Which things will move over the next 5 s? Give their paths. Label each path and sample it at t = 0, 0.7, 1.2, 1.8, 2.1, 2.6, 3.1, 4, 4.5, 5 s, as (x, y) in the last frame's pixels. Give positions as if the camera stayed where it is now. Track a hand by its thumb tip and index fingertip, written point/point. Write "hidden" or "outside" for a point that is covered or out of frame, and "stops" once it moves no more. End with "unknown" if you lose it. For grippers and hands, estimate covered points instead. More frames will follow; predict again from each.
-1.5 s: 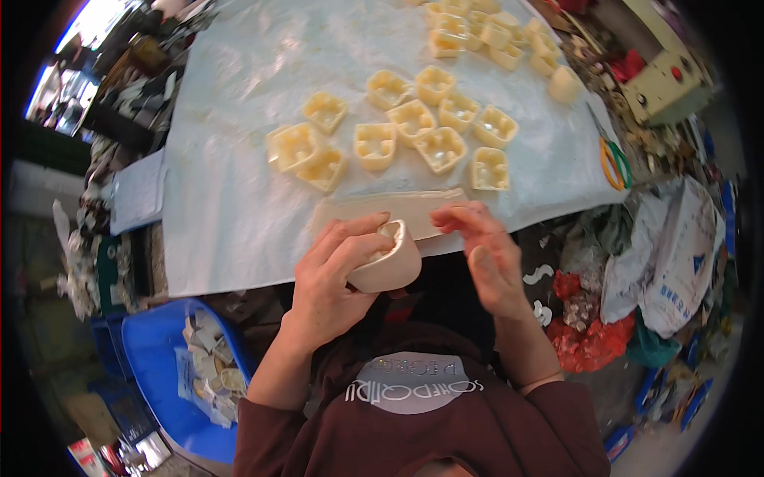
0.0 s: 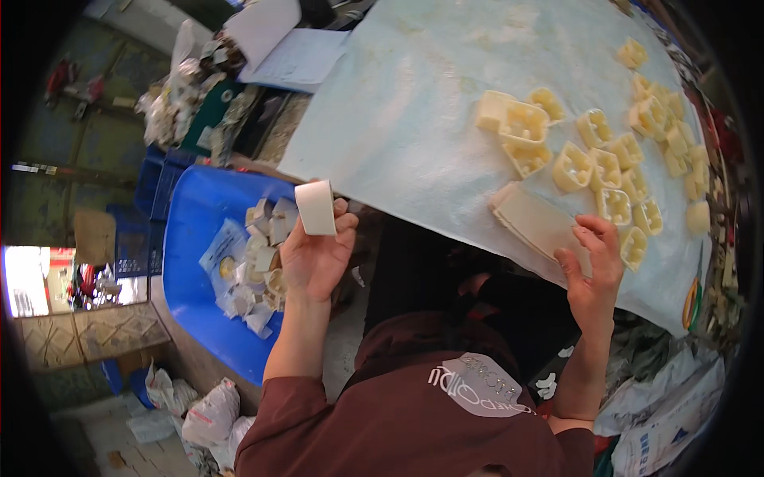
beige-wrapped plastic heel block: (315, 207) (438, 175) (425, 189) (439, 197) (438, 196) (434, 196) (351, 194) hidden hidden hidden
green and orange handled scissors: (696, 289) (697, 277) (710, 322) (489, 130) (455, 110) (453, 134) (702, 230) (703, 281) stops
left hand: (297, 217)/(321, 182) (437, 200)/(419, 154) (424, 211)/(414, 178) (436, 212)/(429, 182) (437, 211)/(430, 181) (437, 211)/(428, 182) (361, 205)/(334, 183) (241, 286)/(229, 288) (433, 209)/(447, 190) (500, 253)/(527, 245)
right hand: (566, 251)/(582, 230) (694, 292)/(701, 295) (717, 297)/(719, 295) (490, 169)/(477, 102) (456, 140)/(440, 90) (444, 170)/(434, 120) (691, 227)/(707, 209) (668, 262)/(679, 257) (545, 253)/(552, 245) (551, 243)/(554, 237)

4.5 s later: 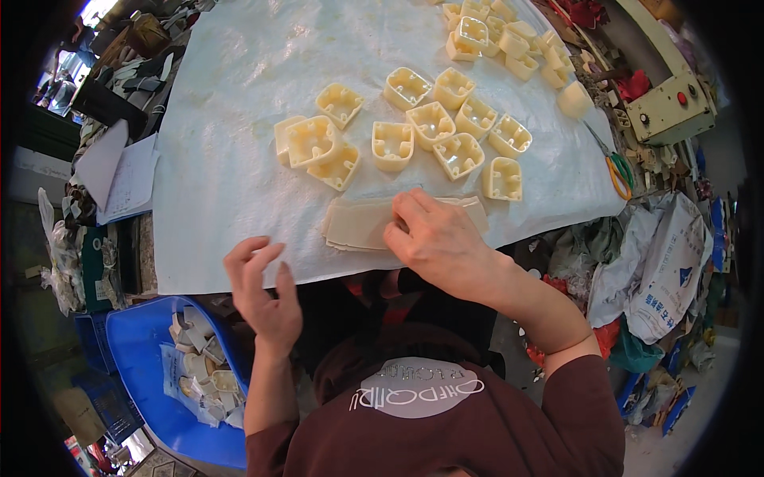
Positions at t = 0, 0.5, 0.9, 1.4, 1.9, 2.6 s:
beige covering strip: (394, 222) (392, 220) (395, 220) (400, 221) (490, 185) (622, 261)
left hand: (278, 267)/(275, 247) (362, 270)/(377, 252) (370, 268)/(384, 252) (361, 266)/(377, 248) (359, 260)/(370, 243) (295, 167)/(302, 124)
right hand: (406, 243)/(407, 234) (408, 230)/(408, 223) (403, 228)/(408, 223) (405, 230)/(411, 219) (503, 174)/(503, 159) (646, 251)/(646, 244)

